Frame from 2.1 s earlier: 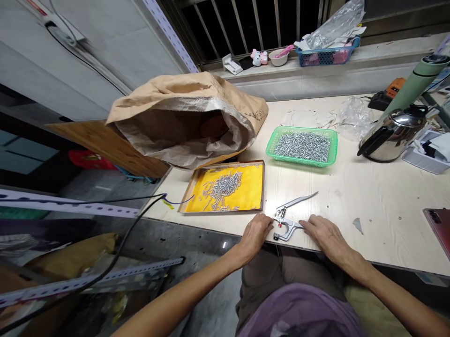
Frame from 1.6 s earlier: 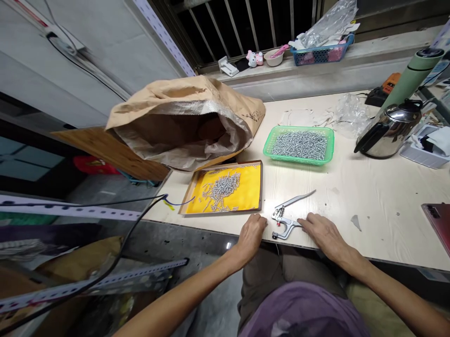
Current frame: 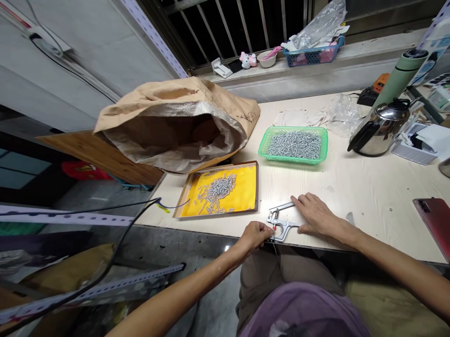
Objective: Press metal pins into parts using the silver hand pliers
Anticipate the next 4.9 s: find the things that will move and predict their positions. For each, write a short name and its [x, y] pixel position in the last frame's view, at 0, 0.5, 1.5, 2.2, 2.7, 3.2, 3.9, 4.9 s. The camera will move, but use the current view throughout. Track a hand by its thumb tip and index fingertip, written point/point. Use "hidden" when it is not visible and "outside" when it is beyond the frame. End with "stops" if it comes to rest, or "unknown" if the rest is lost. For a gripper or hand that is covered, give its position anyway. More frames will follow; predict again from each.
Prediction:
silver hand pliers: [283, 220] [293, 218] [281, 210] [281, 210] [277, 216] stops
left hand: [279, 228]/[269, 237] [290, 228]/[294, 210] [302, 225]/[303, 211] [317, 277]/[313, 259] [232, 176]/[234, 179] [227, 171]/[231, 173] [236, 176]/[237, 177] [244, 187]/[246, 189]
right hand: [299, 230]/[290, 200] [299, 228]/[295, 210] [301, 201]/[298, 195] [263, 228]/[265, 230] [295, 145]/[293, 142] [291, 218]/[285, 217] [296, 219]/[291, 220] [302, 221]/[291, 217]

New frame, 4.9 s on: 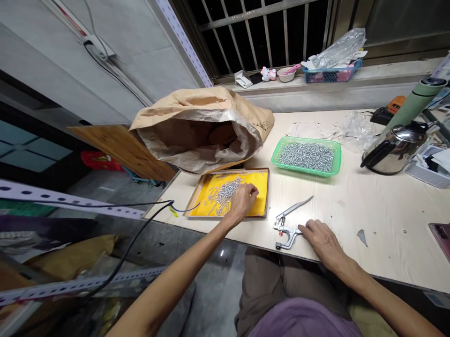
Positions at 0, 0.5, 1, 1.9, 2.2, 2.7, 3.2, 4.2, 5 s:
silver hand pliers: [288, 225] [289, 224] [289, 225] [288, 226] [290, 226] [302, 225] [299, 218] [283, 228] [288, 224]
left hand: [255, 193]/[257, 195] [283, 235]/[278, 241] [287, 237]/[275, 244] [287, 238]/[275, 246] [283, 235]/[277, 240] [300, 232]/[302, 219] [300, 224]/[303, 213] [244, 196]/[247, 199] [247, 189]/[249, 190]
right hand: [311, 233]/[299, 228] [310, 234]/[301, 231] [308, 235]/[301, 232] [305, 234]/[298, 206] [305, 233]/[304, 218] [310, 232]/[305, 221] [306, 222]/[304, 214] [281, 186]/[280, 187] [306, 229]/[303, 233]

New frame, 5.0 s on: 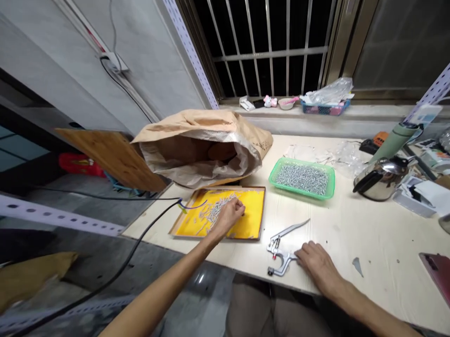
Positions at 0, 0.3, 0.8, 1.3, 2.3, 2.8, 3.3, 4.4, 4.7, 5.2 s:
silver hand pliers: [283, 250] [284, 250] [284, 250] [284, 251] [298, 251] [283, 254] [284, 252] [280, 259] stops
left hand: [243, 209]/[244, 210] [275, 256]/[270, 259] [273, 263]/[272, 268] [277, 265]/[272, 271] [296, 256]/[294, 250] [306, 277]/[310, 262] [291, 264]/[297, 251] [239, 202]/[241, 205] [252, 213]/[249, 215] [240, 215]/[235, 219]
right hand: [301, 256]/[298, 260] [299, 258]/[298, 260] [300, 257]/[298, 261] [298, 266]/[293, 227] [305, 254]/[303, 251] [304, 236]/[302, 236] [265, 264]/[269, 268] [275, 212]/[271, 214] [246, 207]/[246, 210] [245, 209]/[240, 207]

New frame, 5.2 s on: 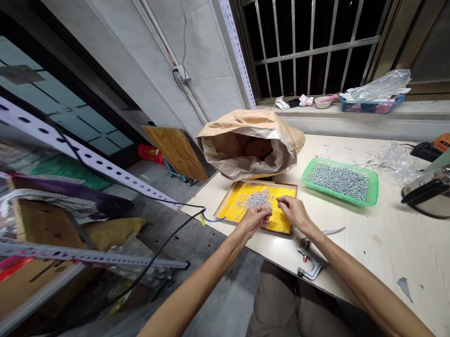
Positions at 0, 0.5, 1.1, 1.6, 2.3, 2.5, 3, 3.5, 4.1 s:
silver hand pliers: [311, 258] [314, 254] [312, 253] [311, 252] [326, 256] [326, 256] [324, 252] [311, 260] [312, 255]
left hand: [276, 208]/[270, 212] [307, 258]/[301, 259] [306, 265]/[300, 267] [309, 267]/[301, 269] [324, 268]/[330, 250] [324, 265]/[328, 249] [326, 262]/[330, 246] [350, 304]/[348, 286] [276, 206]/[277, 208]
right hand: [280, 203]/[274, 201] [339, 256]/[329, 246] [339, 268]/[330, 261] [333, 274]/[327, 233] [334, 268]/[331, 247] [337, 268]/[334, 251] [336, 259]/[333, 247] [307, 254]/[307, 256] [329, 179]/[323, 174]

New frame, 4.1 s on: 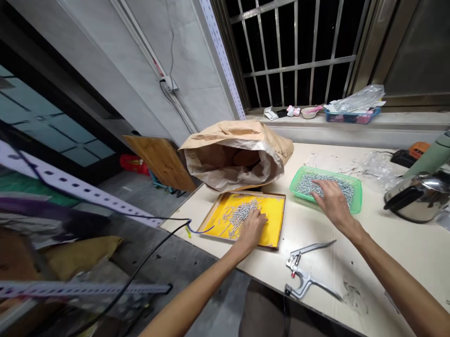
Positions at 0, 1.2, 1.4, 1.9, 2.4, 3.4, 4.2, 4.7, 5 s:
silver hand pliers: [302, 270] [303, 271] [303, 271] [302, 270] [318, 272] [301, 268] stops
left hand: [264, 218]/[265, 220] [292, 280]/[286, 288] [291, 281]/[286, 289] [290, 280]/[284, 289] [313, 281]/[320, 260] [339, 320]/[338, 289] [258, 217]/[257, 220] [270, 223]/[265, 226] [288, 263]/[282, 263]
right hand: [314, 190]/[309, 184] [323, 284]/[319, 285] [318, 289]/[316, 270] [318, 284]/[314, 251] [323, 285]/[323, 261] [311, 245]/[308, 243] [314, 194]/[309, 191] [282, 224]/[277, 223] [304, 254]/[301, 250]

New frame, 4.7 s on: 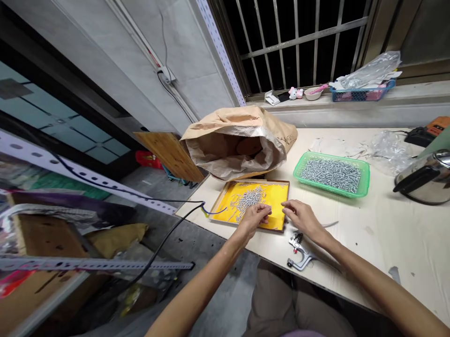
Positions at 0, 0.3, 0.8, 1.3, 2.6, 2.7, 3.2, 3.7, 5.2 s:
silver hand pliers: [302, 251] [305, 249] [306, 246] [306, 248] [320, 247] [320, 245] [305, 253] [302, 243] [305, 247]
left hand: [274, 206]/[269, 210] [292, 243]/[286, 243] [295, 254]/[291, 258] [295, 259]/[290, 262] [319, 251]/[317, 241] [319, 251]/[319, 236] [326, 274]/[334, 266] [281, 237]/[279, 237] [298, 260]/[290, 263]
right hand: [285, 207]/[280, 207] [307, 235]/[304, 231] [327, 261]/[321, 260] [323, 265]/[320, 230] [325, 248]/[325, 247] [324, 253]/[323, 241] [301, 243]/[300, 245] [278, 246]/[276, 238] [324, 261]/[322, 262]

